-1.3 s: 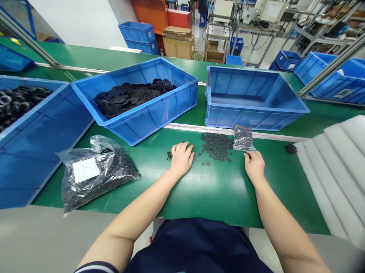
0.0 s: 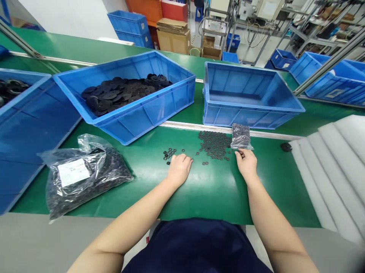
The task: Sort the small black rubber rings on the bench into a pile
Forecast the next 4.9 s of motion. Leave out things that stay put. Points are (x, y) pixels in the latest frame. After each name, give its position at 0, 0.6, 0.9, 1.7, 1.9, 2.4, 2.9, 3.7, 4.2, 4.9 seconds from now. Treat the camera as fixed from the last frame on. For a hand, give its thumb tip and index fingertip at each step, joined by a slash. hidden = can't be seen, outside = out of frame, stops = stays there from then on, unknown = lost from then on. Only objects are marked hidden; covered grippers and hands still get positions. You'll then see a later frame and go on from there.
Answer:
bunch of small black rubber rings: (169, 155) (169, 155) (169, 155) (169, 155) (169, 155) (169, 155) (169, 155) (175, 157) (179, 159) (180, 160)
left hand: (191, 160)/(190, 162) (183, 152)/(183, 149) (183, 154)/(183, 153) (186, 157)/(185, 157) (186, 157)/(186, 158) (186, 157)/(185, 157) (194, 164)/(193, 164) (191, 164)/(189, 151) (189, 163)/(175, 144) (189, 163)/(178, 145)
right hand: (237, 152)/(237, 151) (207, 159)/(206, 160) (195, 161)/(194, 162) (229, 152)/(228, 149) (241, 148)/(245, 144) (239, 145)/(242, 144) (240, 155)/(238, 152) (210, 175)/(204, 171) (219, 172)/(217, 166) (218, 171)/(218, 168)

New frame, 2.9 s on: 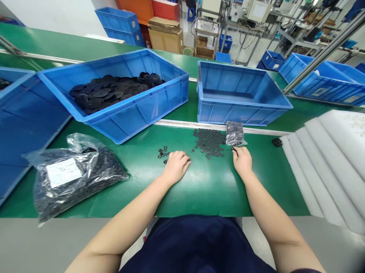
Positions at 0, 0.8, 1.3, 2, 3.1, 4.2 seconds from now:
bunch of small black rubber rings: (163, 154) (172, 155) (177, 155) (180, 156) (174, 155) hidden
left hand: (192, 161)/(191, 161) (188, 161)/(186, 148) (186, 159)/(172, 142) (186, 159)/(175, 142) (181, 157)/(180, 156) (187, 158)/(189, 158)
right hand: (236, 151)/(234, 148) (207, 170)/(202, 167) (216, 167)/(214, 162) (215, 167)/(215, 164) (192, 163)/(192, 164) (213, 167)/(212, 168)

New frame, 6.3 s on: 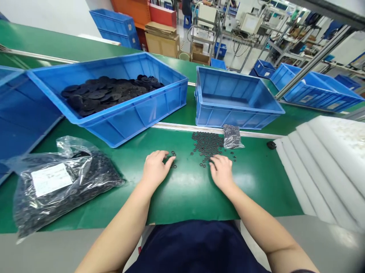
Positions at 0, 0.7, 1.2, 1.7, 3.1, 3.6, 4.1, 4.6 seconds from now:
left hand: (173, 157)/(169, 156) (187, 166)/(190, 165) (177, 155)/(178, 154) (173, 154)/(174, 156) (168, 150)/(165, 146) (171, 151)/(168, 148) (192, 170)/(183, 151) (170, 152)/(171, 148)
right hand: (212, 163)/(210, 159) (206, 172)/(204, 174) (203, 167)/(201, 168) (200, 165)/(198, 166) (185, 160)/(184, 163) (203, 161)/(203, 160) (232, 153)/(231, 153) (213, 176)/(211, 173)

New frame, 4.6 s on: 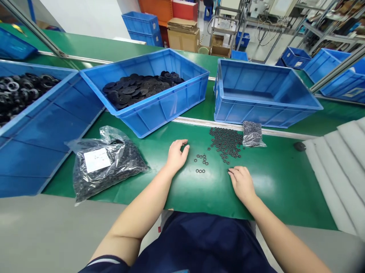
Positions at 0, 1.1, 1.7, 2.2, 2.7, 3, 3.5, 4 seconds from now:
bunch of small black rubber rings: (184, 147) (195, 155) (192, 152) stops
left hand: (189, 146)/(189, 142) (198, 154)/(199, 156) (195, 151)/(196, 152) stops
right hand: (230, 173)/(228, 170) (212, 165)/(210, 165) (207, 164)/(206, 164) (213, 157)/(213, 161) (212, 165)/(210, 165) (206, 157)/(204, 158) (206, 158)/(206, 160) (211, 153)/(210, 154)

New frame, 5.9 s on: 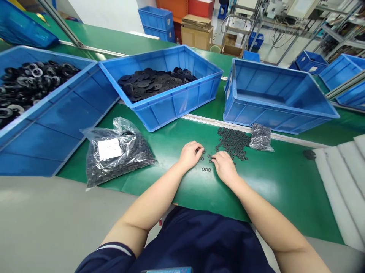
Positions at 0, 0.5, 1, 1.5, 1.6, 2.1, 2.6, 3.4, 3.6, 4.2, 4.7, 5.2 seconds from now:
small stack of black rubber rings: hidden hidden (231, 168) hidden hidden hidden hidden hidden (259, 154) (258, 165) (260, 166) (245, 163)
left hand: (202, 149)/(203, 151) (203, 149)/(203, 151) (203, 150)/(203, 151) (203, 149)/(203, 152) (203, 149)/(203, 152) (202, 149)/(203, 152) (203, 149)/(202, 152) (225, 173)/(228, 152) (225, 174)/(227, 153) (208, 149)/(206, 142) (207, 148)/(206, 143) (204, 144)/(203, 142)
right hand: (213, 160)/(211, 160) (213, 166)/(211, 159) (228, 167)/(227, 164) (219, 165)/(217, 165) (214, 165)/(212, 165) (212, 164)/(211, 165) (247, 152)/(246, 150) (257, 149)/(258, 147) (258, 153)/(257, 150) (256, 166)/(255, 162) (257, 166)/(255, 164) (243, 164)/(242, 163)

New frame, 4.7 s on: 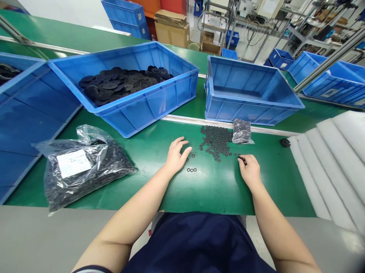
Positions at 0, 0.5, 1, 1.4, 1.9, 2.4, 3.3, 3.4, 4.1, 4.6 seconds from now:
small stack of black rubber rings: (243, 159) (229, 158) hidden hidden hidden hidden hidden hidden hidden hidden
left hand: (190, 148)/(189, 143) (186, 144)/(186, 142) (184, 143)/(182, 139) (177, 138)/(177, 136) (180, 139)/(177, 136) (190, 150)/(182, 136) (196, 147)/(190, 136) (195, 160)/(189, 143) (197, 153)/(187, 134) (203, 167)/(201, 160)
right hand: (240, 159)/(238, 158) (227, 159)/(226, 159) (194, 156)/(192, 157) (193, 151)/(192, 151) (189, 152)/(188, 154) (195, 162)/(192, 156) (238, 156)/(238, 152) (239, 156)/(237, 152) (238, 158)/(236, 157) (209, 159)/(208, 160)

